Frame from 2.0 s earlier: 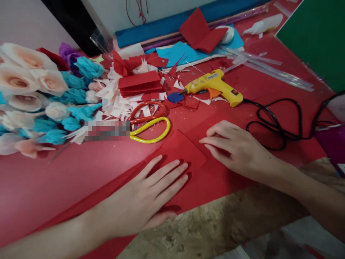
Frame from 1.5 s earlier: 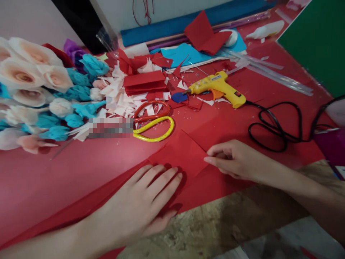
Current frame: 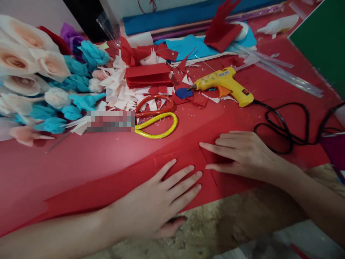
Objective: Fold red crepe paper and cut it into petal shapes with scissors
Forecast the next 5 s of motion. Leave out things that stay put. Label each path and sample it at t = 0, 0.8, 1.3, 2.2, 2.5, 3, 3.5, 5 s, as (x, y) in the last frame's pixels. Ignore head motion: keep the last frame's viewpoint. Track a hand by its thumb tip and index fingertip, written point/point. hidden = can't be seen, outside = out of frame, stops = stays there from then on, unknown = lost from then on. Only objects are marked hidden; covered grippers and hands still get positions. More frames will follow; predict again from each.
red crepe paper strip: (183, 161) (183, 160) (183, 160) (185, 160) (184, 160) (178, 177) (178, 179) (177, 181)
left hand: (187, 219)/(200, 188) (187, 221)/(200, 188) (187, 220)/(200, 187) (187, 220)/(201, 188) (185, 224)/(196, 193) (152, 196)/(161, 189) (147, 184)/(159, 179) (153, 190)/(160, 197)
right hand: (209, 164)/(202, 146) (207, 151)/(199, 140) (204, 148)/(200, 144) (205, 177)/(197, 138) (212, 182)/(198, 137) (207, 166)/(205, 166) (207, 163)/(204, 164) (205, 157)/(195, 157)

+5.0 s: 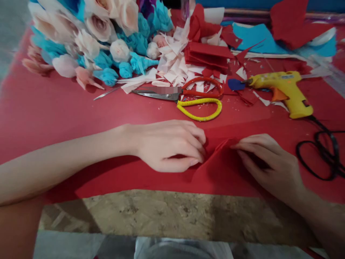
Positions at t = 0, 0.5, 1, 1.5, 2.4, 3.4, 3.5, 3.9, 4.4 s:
red crepe paper strip: (211, 164) (246, 160) (257, 161) (230, 161) (213, 169) (216, 171) (221, 173) (229, 183) (255, 171)
right hand: (240, 153)/(232, 149) (275, 141)/(259, 131) (280, 140)/(263, 132) (258, 149)/(254, 138) (235, 153)/(244, 150) (223, 180)/(230, 155) (216, 194)/(222, 151) (206, 200)/(233, 156) unknown

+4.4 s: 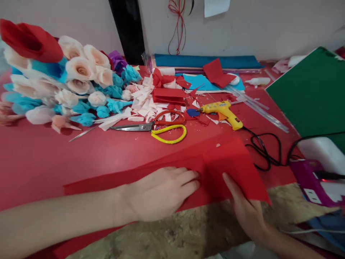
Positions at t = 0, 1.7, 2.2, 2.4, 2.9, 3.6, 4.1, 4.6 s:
red crepe paper strip: (215, 176) (216, 172) (184, 185) (179, 184) (181, 172) (178, 186) (187, 181) (185, 177)
left hand: (185, 191)/(199, 187) (204, 204)/(210, 201) (178, 249)/(185, 249) (175, 257)/(182, 255) (166, 209)/(179, 194) (169, 205)/(179, 180) stops

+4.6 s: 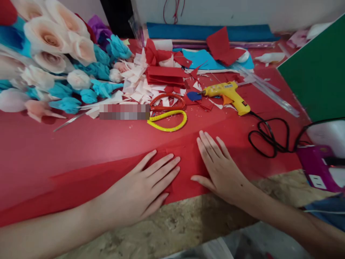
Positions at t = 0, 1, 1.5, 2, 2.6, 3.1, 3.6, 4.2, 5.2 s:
red crepe paper strip: (185, 167) (187, 170) (184, 145) (160, 142) (143, 121) (148, 111) (147, 105) (143, 121) (168, 97)
left hand: (169, 196)/(179, 171) (166, 192)/(180, 171) (147, 155)/(153, 124) unknown
right hand: (189, 177)/(197, 139) (207, 165)/(220, 171) (216, 139)/(235, 148) (199, 89)/(208, 95) (167, 75)/(173, 84) (159, 36)/(163, 63) (195, 48)/(202, 78) (165, 59)/(169, 88) (198, 4)/(199, 42)

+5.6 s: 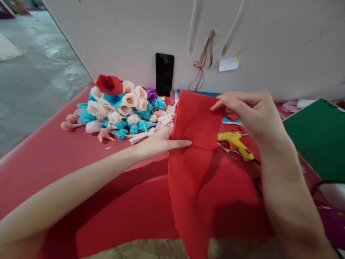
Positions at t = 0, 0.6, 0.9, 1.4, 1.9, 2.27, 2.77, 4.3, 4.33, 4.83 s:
red crepe paper strip: (194, 140) (192, 116) (195, 110) (196, 104) (200, 100) (205, 96) (205, 145) (201, 136) (202, 134) (205, 138)
left hand: (193, 143)/(195, 139) (190, 126)/(192, 120) (184, 121)/(190, 126) (183, 123)/(191, 122) (184, 123)/(193, 123) (184, 125)/(190, 125) (164, 89)/(191, 120) (179, 127)/(199, 122) (178, 128)/(198, 125) (173, 135)/(203, 128)
right hand: (223, 98)/(215, 109) (208, 127)/(207, 127) (212, 120)/(215, 123) (215, 116)/(212, 110) (217, 116)/(216, 110) (217, 119)/(221, 110) (222, 125)/(213, 125) (220, 113)/(239, 109) (219, 112)/(236, 112) (219, 119)/(211, 125)

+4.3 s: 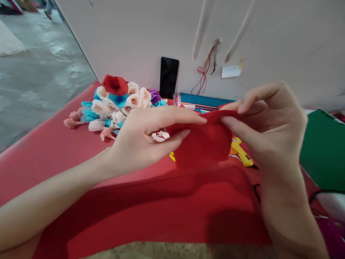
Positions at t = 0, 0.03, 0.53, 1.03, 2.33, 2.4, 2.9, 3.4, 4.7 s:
red crepe paper strip: (206, 140) (207, 138) (209, 142) (231, 123) (201, 103) (201, 103) (203, 103) (203, 106) (196, 157)
left hand: (185, 130)/(205, 126) (184, 131)/(204, 129) (178, 137)/(208, 133) unknown
right hand: (225, 118)/(244, 117) (224, 117)/(241, 119) (224, 124)/(217, 130) (248, 106)/(251, 90) (217, 125)/(207, 115) (213, 128)/(205, 122) (215, 126)/(217, 136) (217, 125)/(209, 114) (225, 127)/(217, 141)

